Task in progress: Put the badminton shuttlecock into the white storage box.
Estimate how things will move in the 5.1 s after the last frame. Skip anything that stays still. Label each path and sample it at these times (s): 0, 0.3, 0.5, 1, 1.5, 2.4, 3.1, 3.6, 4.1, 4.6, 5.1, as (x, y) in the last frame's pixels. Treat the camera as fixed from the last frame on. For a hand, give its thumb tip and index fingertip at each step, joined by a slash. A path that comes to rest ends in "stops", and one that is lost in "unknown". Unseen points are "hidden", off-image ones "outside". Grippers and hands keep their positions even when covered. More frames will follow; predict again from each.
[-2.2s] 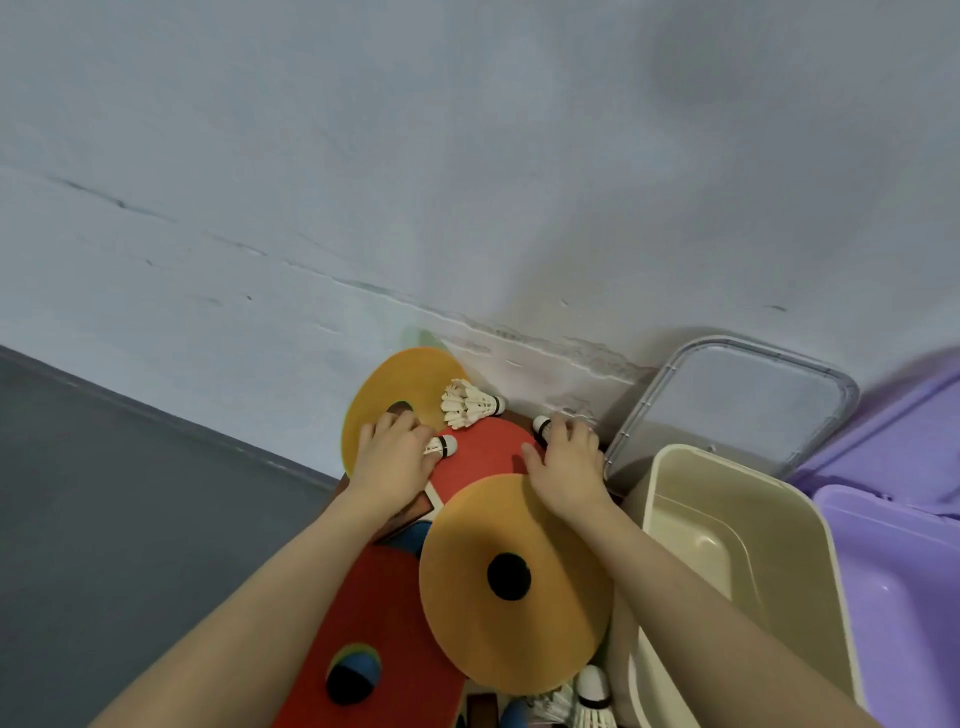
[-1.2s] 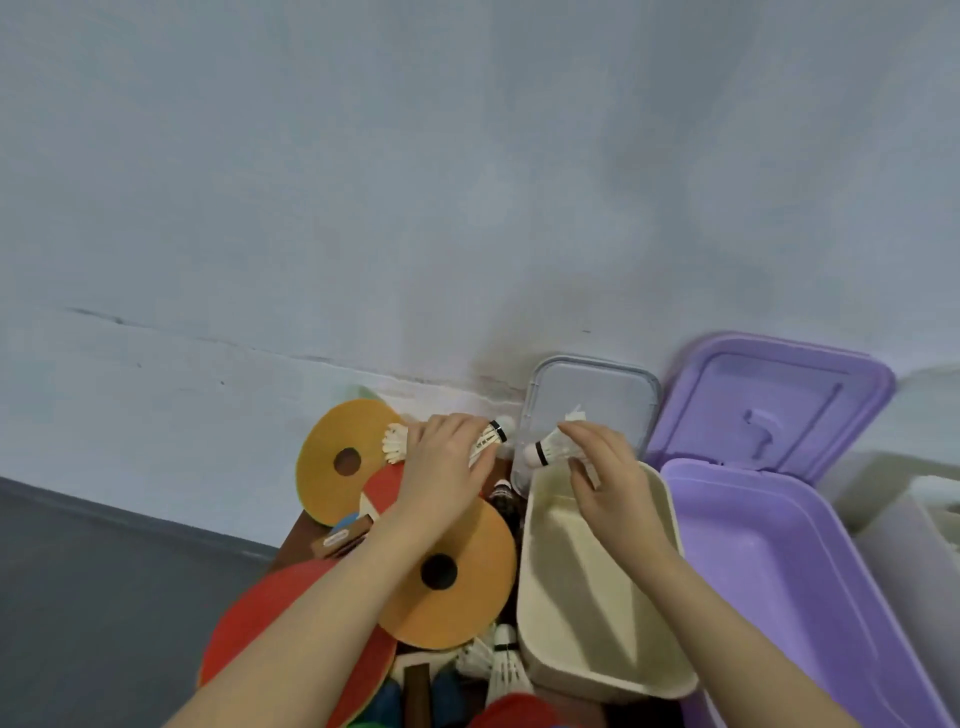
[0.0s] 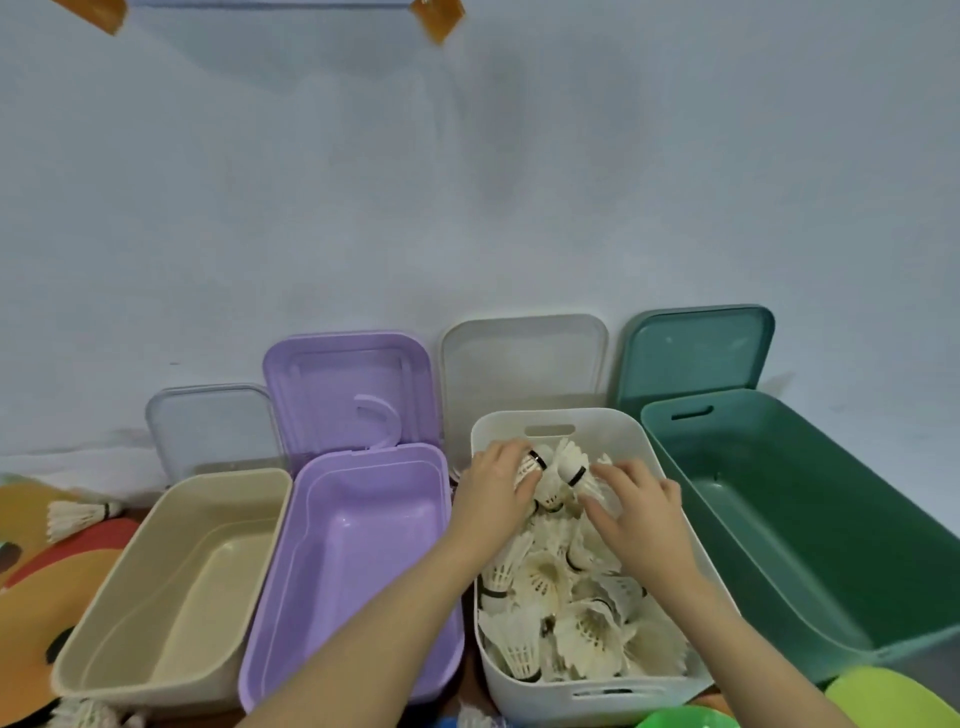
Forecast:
white shuttlecock: (526, 465) (531, 505) (527, 523) (529, 536) (513, 537) hidden hidden hidden hidden hidden hidden
white shuttlecock: (585, 480) (573, 499) (609, 492) (613, 545) (569, 529) hidden hidden hidden hidden hidden hidden
white shuttlecock: (78, 518) (78, 518) (78, 518) (78, 518) (78, 518) (78, 518) (78, 518) (66, 528) (79, 536) (75, 525) (36, 524)
black shuttlecock: (185, 539) (185, 539) (185, 539) (185, 539) (185, 539) (185, 539) (185, 539) (168, 530) (154, 523) (176, 529) (139, 521)
left hand: (538, 471)/(530, 444) (529, 493)/(532, 478) (534, 528)/(528, 499) (537, 553)/(528, 505) (484, 511)/(482, 466) (12, 536)/(34, 508) (71, 524)/(84, 503) (43, 532)/(62, 508) (48, 547)/(56, 513) (44, 535)/(51, 523) (14, 528)/(10, 515)
right hand: (579, 493)/(588, 468) (571, 518)/(572, 486) (598, 505)/(607, 479) (602, 565)/(624, 520) (551, 533)/(560, 492) (82, 519)/(106, 497) (99, 538)/(149, 519) (96, 541)/(143, 532) (95, 534)/(141, 515) (113, 540)/(157, 530) (94, 537)/(127, 509)

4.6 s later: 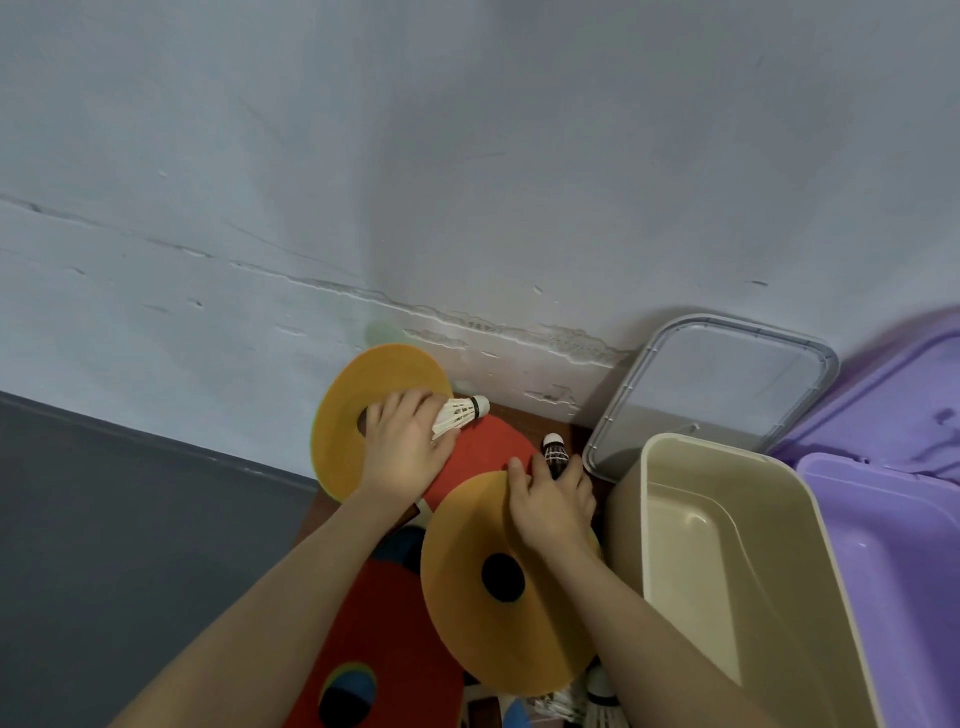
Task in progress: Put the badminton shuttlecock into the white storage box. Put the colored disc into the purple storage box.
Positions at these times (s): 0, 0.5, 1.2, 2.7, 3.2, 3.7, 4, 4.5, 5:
white shuttlecock: (459, 414) (445, 412) (492, 386) outside outside hidden hidden hidden hidden
black shuttlecock: (557, 455) (539, 440) (589, 395) outside outside stops
left hand: (452, 429)/(442, 407) (446, 421)/(428, 396) (499, 407)/(473, 371) outside outside outside outside outside outside
right hand: (518, 459)/(536, 448) (516, 456)/(532, 424) (594, 433)/(594, 379) outside outside outside outside outside outside

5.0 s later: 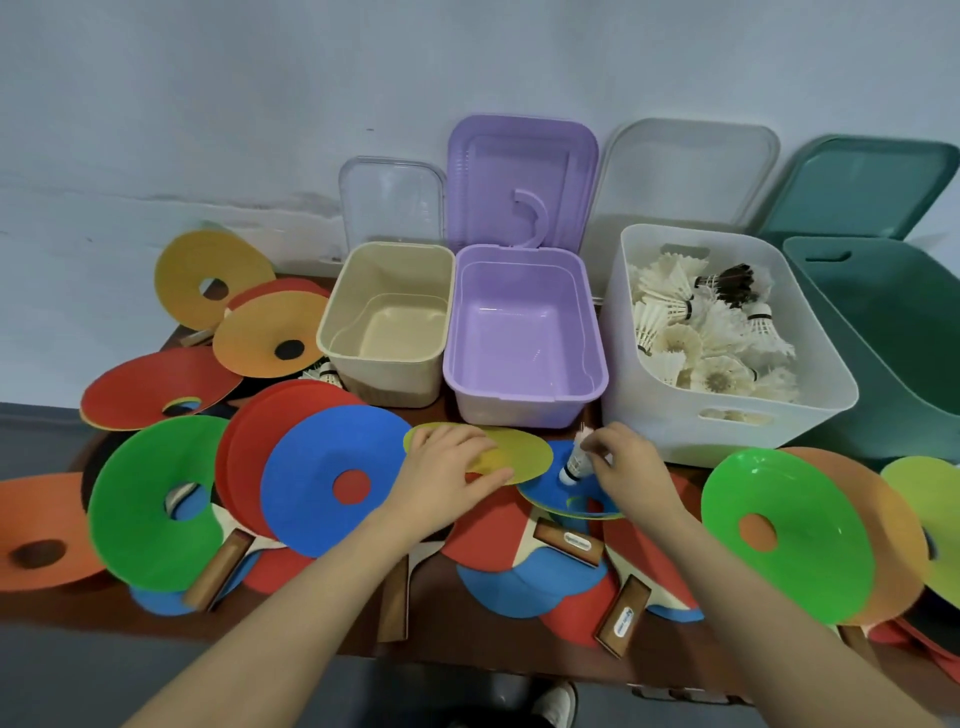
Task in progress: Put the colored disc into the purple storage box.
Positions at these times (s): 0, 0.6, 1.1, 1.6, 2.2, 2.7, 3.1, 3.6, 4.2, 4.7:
white shuttlecock: (579, 458) (582, 431) (634, 344) (701, 337) hidden hidden hidden hidden hidden hidden
yellow disc: (487, 453) (504, 434) (543, 327) (534, 342) (518, 355) (530, 364) stops
green disc: (785, 533) (785, 533) (785, 533) (785, 533) (785, 533) (785, 533) (785, 533) (795, 541) (836, 561) (948, 545)
orange disc: (885, 528) (885, 528) (885, 528) (885, 528) (885, 528) (885, 528) (885, 528) (814, 456) (826, 459) (929, 439)
yellow-green disc: (930, 525) (930, 525) (930, 525) (930, 525) (930, 525) (930, 525) (930, 525) (930, 525) (930, 525) (908, 496)
left hand: (513, 470)/(498, 441) (489, 425)/(494, 420) (540, 308)/(541, 303) (560, 341)/(552, 350) (588, 355)/(578, 348) (711, 402)/(705, 380) (784, 498)/(759, 449) (778, 543)/(727, 473) (774, 518)/(761, 458) (890, 506)/(880, 448)
right hand: (593, 453)/(583, 450) (601, 428)/(594, 425) (665, 338)/(659, 335) (720, 323)/(715, 319) (694, 353)/(696, 317) (831, 440)/(812, 426) (896, 519)/(904, 481) (872, 541)/(895, 494) (929, 556)/(934, 507) outside

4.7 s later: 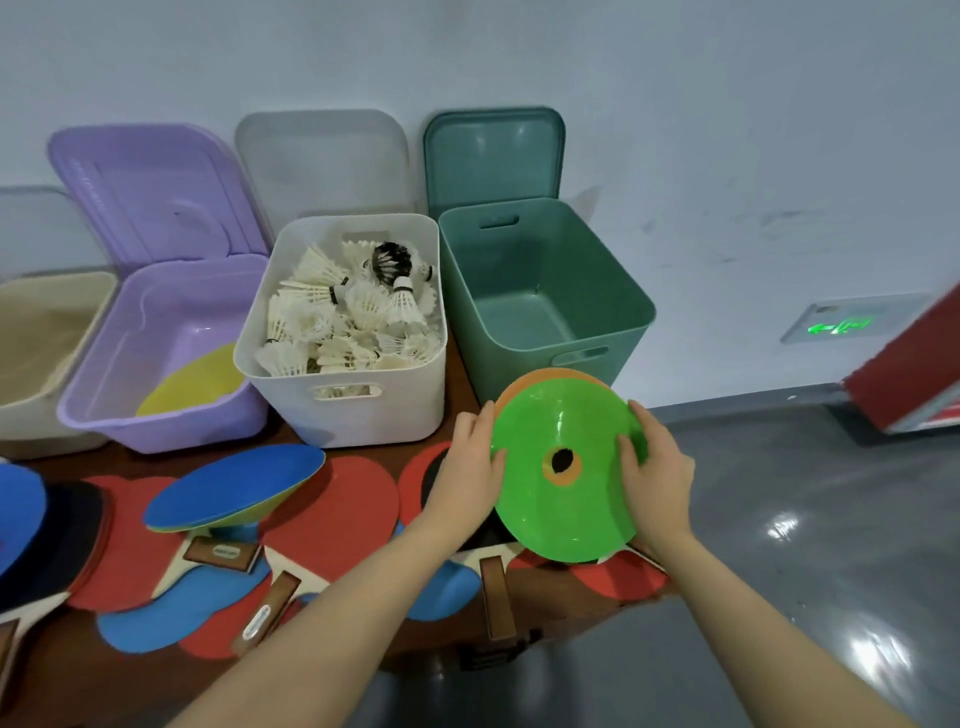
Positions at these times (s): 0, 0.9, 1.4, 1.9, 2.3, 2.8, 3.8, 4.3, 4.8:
green disc: (567, 468) (548, 474) (418, 483) (238, 404) (205, 333) (233, 352) (277, 340) stops
yellow-green disc: (584, 433) (546, 390) (402, 388) hidden hidden hidden hidden hidden hidden
blue disc nested on a yellow disc: (235, 489) (235, 489) (235, 489) (235, 489) (235, 489) (235, 489) (272, 501) (197, 506) (128, 383)
left hand: (501, 447)/(492, 396) (494, 463)/(479, 408) (325, 488)/(314, 426) (85, 415)/(80, 357) (109, 331)/(89, 281) (144, 343)/(142, 316) (208, 512)/(199, 478) (121, 518)/(130, 454) (7, 404)/(18, 352)
right hand: (628, 441)/(633, 403) (607, 466)/(615, 428) (462, 478)/(477, 436) (260, 392)/(266, 340) (221, 304)/(211, 269) (236, 331)/(247, 312) (326, 497)/(354, 479) (250, 501)/(229, 453) (191, 382)/(187, 316)

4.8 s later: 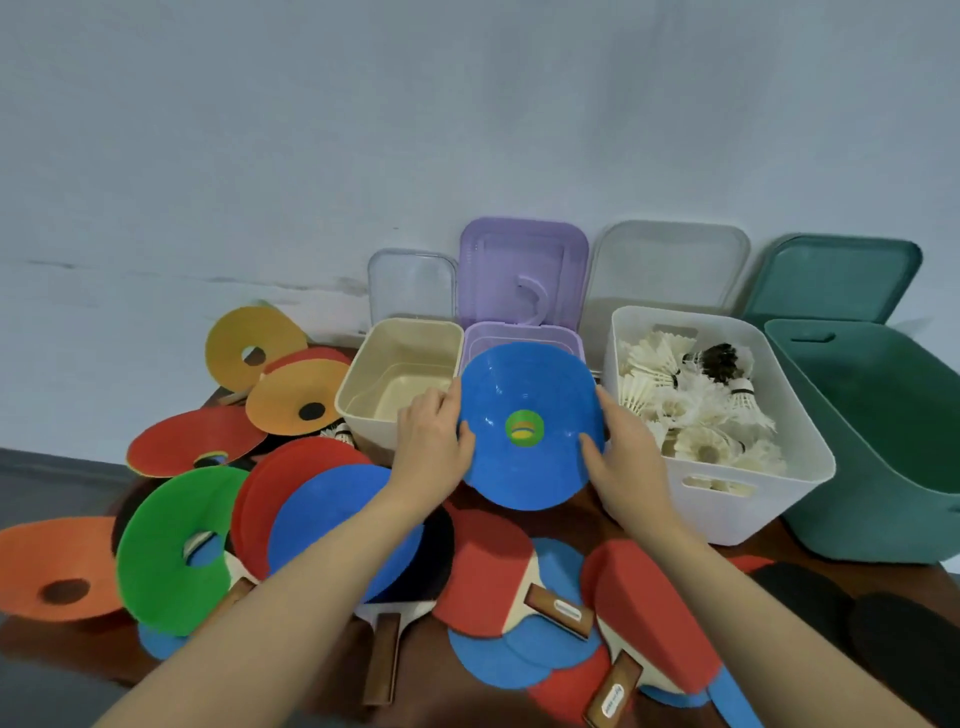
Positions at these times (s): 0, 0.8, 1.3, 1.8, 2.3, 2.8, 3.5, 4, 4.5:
blue disc nested on a yellow disc: (530, 425) (511, 400) (496, 409) stops
blue disc: (342, 533) (342, 533) (342, 533) (342, 533) (313, 499) (296, 507) (287, 517) (290, 503) (293, 480)
red disc: (270, 483) (270, 483) (270, 483) (270, 483) (261, 438) (286, 430) (262, 437) (258, 421) (271, 392)
green disc: (180, 546) (180, 546) (180, 546) (180, 546) (180, 546) (180, 546) (204, 544) (181, 516) (241, 490)
left hand: (464, 424)/(458, 381) (471, 383)/(473, 353) (399, 425)/(404, 395) (294, 491)/(268, 440) (270, 482)/(255, 434) (263, 489)/(261, 437) (170, 492)/(182, 463) (164, 458)/(182, 439) (220, 407)/(236, 388)
right hand: (582, 437)/(593, 379) (547, 408)/(562, 396) (481, 445)/(479, 433) (412, 521)/(426, 499) (389, 490)/(383, 483) (365, 490)/(366, 475) (347, 499)/(345, 479) (353, 485)/(352, 460) (378, 465)/(374, 447)

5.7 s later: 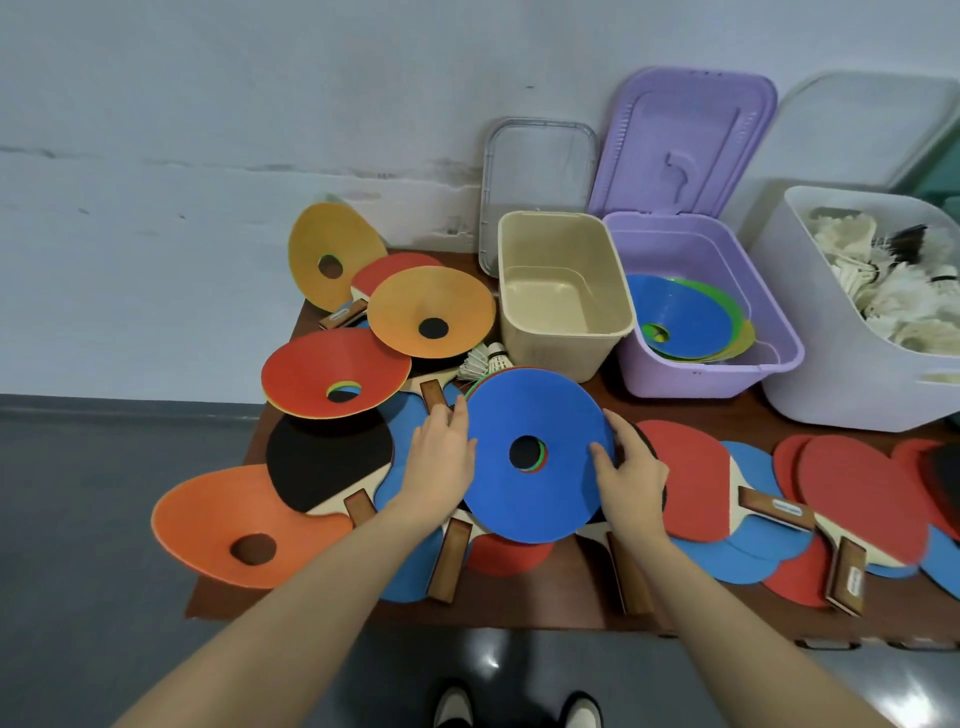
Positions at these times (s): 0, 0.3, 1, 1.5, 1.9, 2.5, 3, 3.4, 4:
blue disc: (533, 453) (563, 418) (689, 295) (676, 307) (684, 309) stops
red disc: (518, 369) (553, 321) (701, 206) hidden hidden hidden hidden hidden hidden
green disc: (537, 455) (569, 421) hidden hidden hidden hidden hidden hidden hidden
orange disc: (240, 525) (240, 525) (240, 525) (240, 525) (240, 525) (240, 525) (258, 539) (226, 566) (179, 566)
left hand: (476, 428)/(459, 381) (495, 396)/(484, 345) (651, 259)/(645, 223) (645, 277)/(635, 257) (580, 283)/(571, 265) (289, 425)/(289, 398) (185, 494)/(201, 488) (169, 491)/(198, 479) (87, 492)/(108, 452)
right hand: (597, 442)/(602, 410) (634, 412)/(646, 372) (759, 275)/(760, 248) (721, 302)/(724, 283) (656, 296)/(651, 277) (404, 441)/(405, 422) (356, 516)/(358, 478) (385, 514)/(373, 491) (312, 501)/(317, 450)

